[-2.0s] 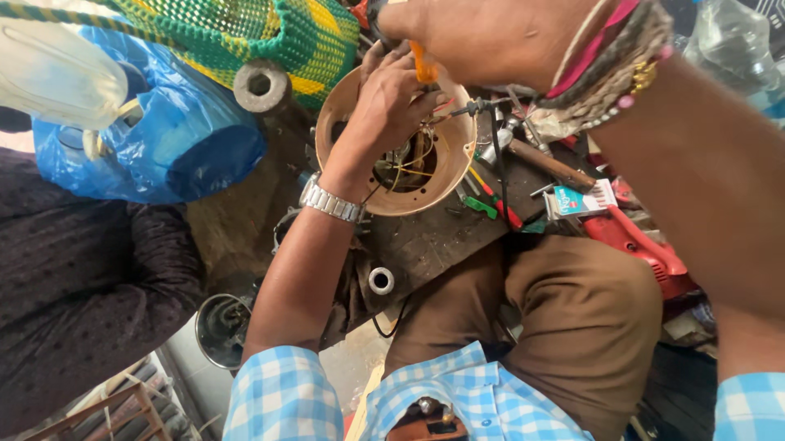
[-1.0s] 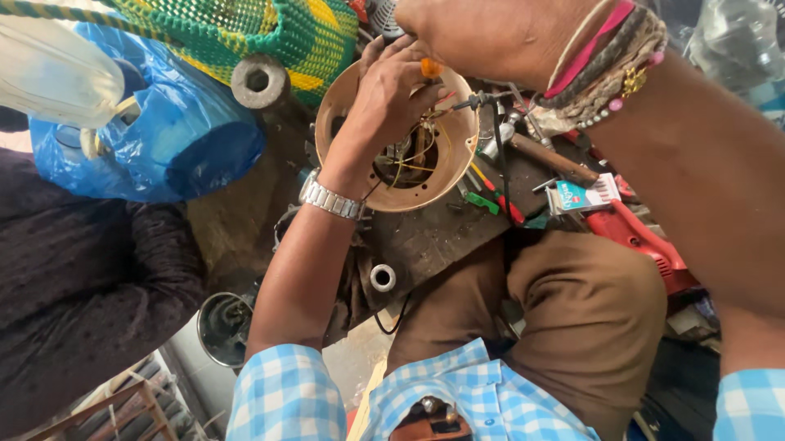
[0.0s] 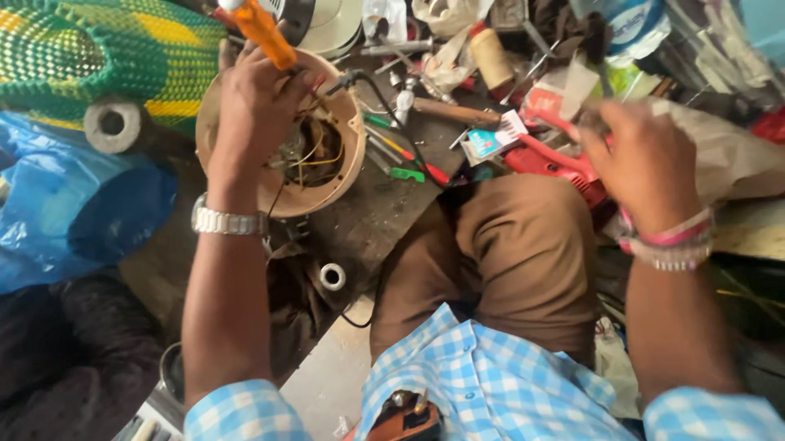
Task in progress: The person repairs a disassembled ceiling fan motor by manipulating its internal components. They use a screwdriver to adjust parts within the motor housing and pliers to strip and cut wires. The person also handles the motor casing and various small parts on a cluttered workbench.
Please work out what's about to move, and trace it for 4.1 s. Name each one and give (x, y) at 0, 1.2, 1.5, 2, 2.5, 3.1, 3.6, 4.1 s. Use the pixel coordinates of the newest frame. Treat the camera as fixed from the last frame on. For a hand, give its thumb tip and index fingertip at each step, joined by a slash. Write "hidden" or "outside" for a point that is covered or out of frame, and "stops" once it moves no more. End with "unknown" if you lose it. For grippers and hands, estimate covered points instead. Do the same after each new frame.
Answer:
orange-handled screwdriver: (272, 47) (326, 252) (335, 261) stops
red-handled pliers: (562, 145) (534, 158) (573, 165) (548, 128) (548, 126) (536, 138) (504, 151) (500, 152)
left hand: (315, 74)/(310, 67) (317, 273)/(324, 248) (364, 236)/(362, 217) (422, 148)/(421, 144) (410, 141)/(411, 144) (408, 200)/(405, 192) (420, 203)/(412, 180) (419, 202)/(411, 179)
right hand: (572, 133)/(584, 114) (543, 196)/(549, 175) (540, 165)/(576, 118) (539, 110)/(566, 88) (543, 107)/(570, 81) (558, 116)/(569, 90) (523, 143)/(560, 77) (523, 141)/(552, 80)

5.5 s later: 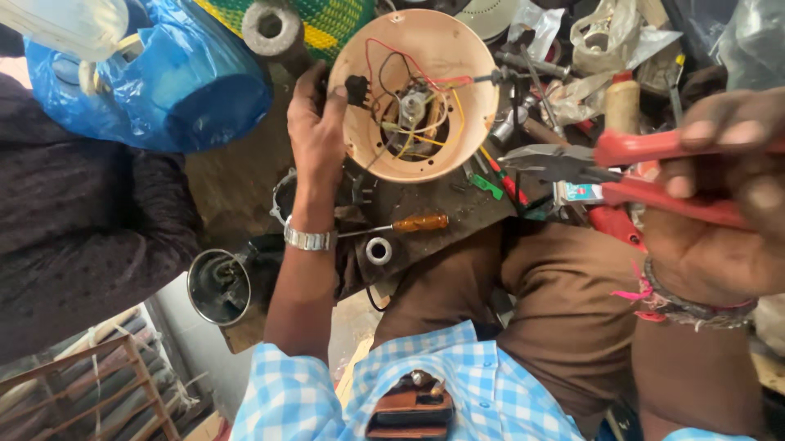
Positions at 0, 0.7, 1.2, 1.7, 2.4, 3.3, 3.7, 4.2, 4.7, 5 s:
round beige motor housing with wires: (412, 96) (471, 130) (470, 127) (472, 127) (475, 126) stops
red-handled pliers: (638, 169) (489, 193) (468, 173) (470, 173) (470, 190) (482, 184) (478, 191) (479, 194) (483, 197) (494, 191)
left hand: (342, 86)/(326, 60) (404, 88)/(400, 51) (405, 84)/(403, 48) (406, 83)/(404, 46) (410, 80)/(409, 45) stops
right hand: (752, 185)/(736, 163) (485, 206)/(490, 180) (462, 184)/(462, 158) (464, 183)/(464, 159) (469, 197)/(450, 180) (475, 190)/(461, 171) (466, 199)/(455, 182) (469, 198)/(456, 184) (473, 199)/(458, 186) (485, 209)/(487, 170)

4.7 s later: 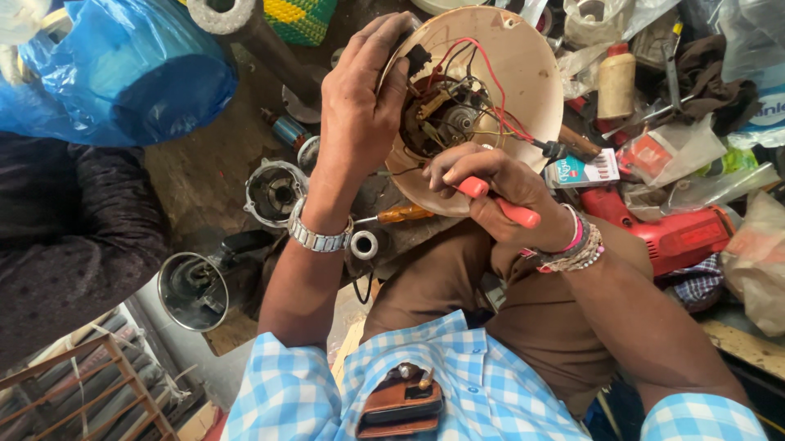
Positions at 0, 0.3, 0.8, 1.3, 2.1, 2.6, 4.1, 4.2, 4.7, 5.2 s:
orange-handled screwdriver: (380, 217) (380, 217) (380, 217) (380, 217) (386, 212) (596, 303) (510, 212) (509, 211) (489, 197) (517, 203)
red-handled pliers: (486, 195) (500, 192) (704, 215) (661, 202) (678, 199) stops
left hand: (402, 60)/(402, 17) (401, 62)/(400, 18) (373, 92)/(369, 50) (377, 92)/(376, 51) (394, 80)/(395, 37) (405, 70)/(406, 26) stops
right hand: (470, 191)/(454, 178) (484, 203)/(486, 160) (684, 211)/(686, 183) (638, 226)/(648, 161) (418, 212)/(410, 191) (623, 345)/(662, 319) (535, 244)/(572, 227) (534, 245)/(569, 227) (512, 224)/(528, 203) (539, 233)/(570, 217)

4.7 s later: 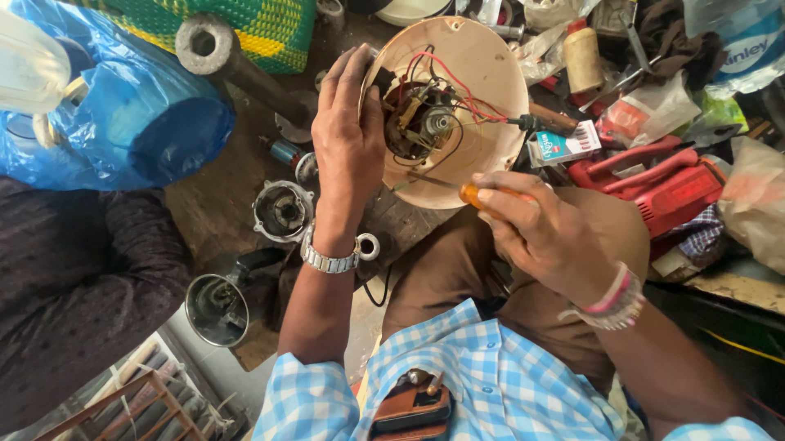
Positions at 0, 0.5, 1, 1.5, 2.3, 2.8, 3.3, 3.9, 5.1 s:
round beige motor housing with wires: (444, 113) (445, 112) (445, 113) (443, 113) (414, 104) (396, 108) (415, 108) (425, 111) (425, 110)
orange-handled screwdriver: (469, 192) (494, 194) (481, 194) (468, 200) (452, 180) (423, 188) (456, 188) (453, 190) (449, 184)
left hand: (371, 87)/(363, 48) (371, 87)/(363, 48) (372, 89)/(364, 48) (370, 90)/(362, 48) (331, 101)/(316, 65) (315, 123)/(301, 93) (333, 121)/(319, 82) (340, 119)/(327, 78) (339, 118)/(328, 77)
right hand: (488, 215)/(492, 193) (513, 220)/(533, 201) (500, 219)/(513, 202) (491, 238)/(481, 210) (452, 198)/(450, 147) (448, 195)/(410, 168) (466, 211)/(470, 167) (460, 210)/(455, 163) (468, 208)/(457, 179)

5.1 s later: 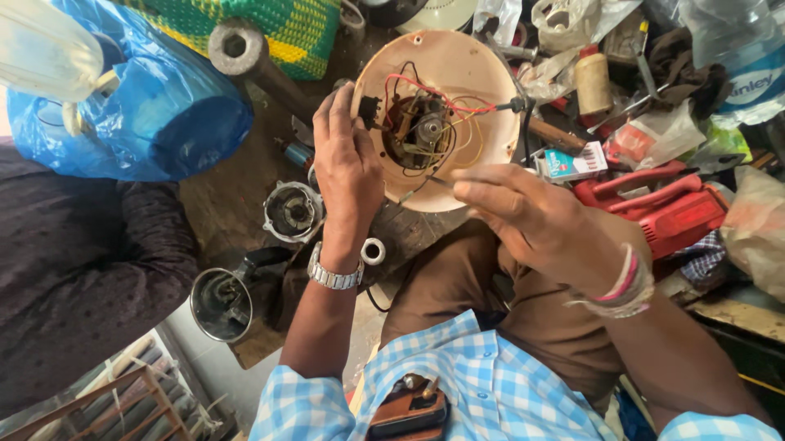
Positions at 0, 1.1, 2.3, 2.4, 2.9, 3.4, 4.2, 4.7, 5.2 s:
orange-handled screwdriver: (461, 187) (468, 193) (462, 190) (468, 199) (468, 188) (460, 194) (465, 196) (478, 192) (476, 197)
right hand: (474, 214)/(467, 185) (465, 218)/(465, 178) (488, 213)/(476, 190) (487, 209)/(472, 181) (482, 220)/(471, 198) (475, 220)/(462, 189) (485, 210)/(472, 186) (506, 220)/(489, 191) (507, 233)/(487, 201)

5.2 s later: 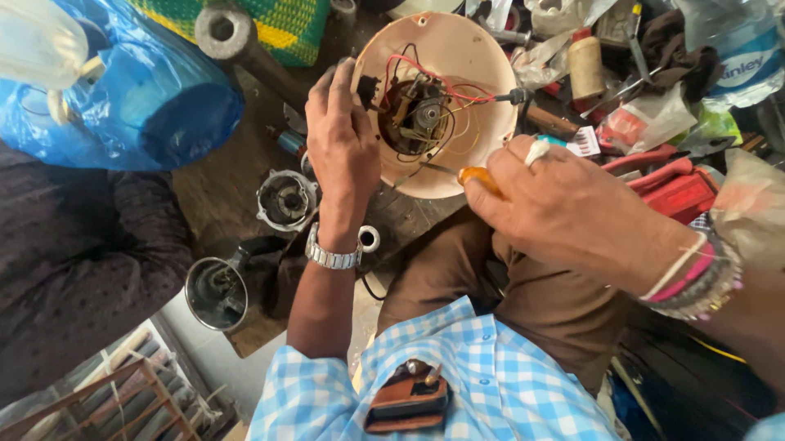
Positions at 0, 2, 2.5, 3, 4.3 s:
round beige motor housing with wires: (434, 105) (430, 97) (422, 98) (417, 103) (330, 216)
orange-handled screwdriver: (469, 176) hidden hidden (661, 114) (661, 114)
left hand: (351, 104)/(345, 62) (343, 103)/(338, 53) (337, 105)/(330, 55) (338, 108)/(330, 62) (237, 208)/(159, 189)

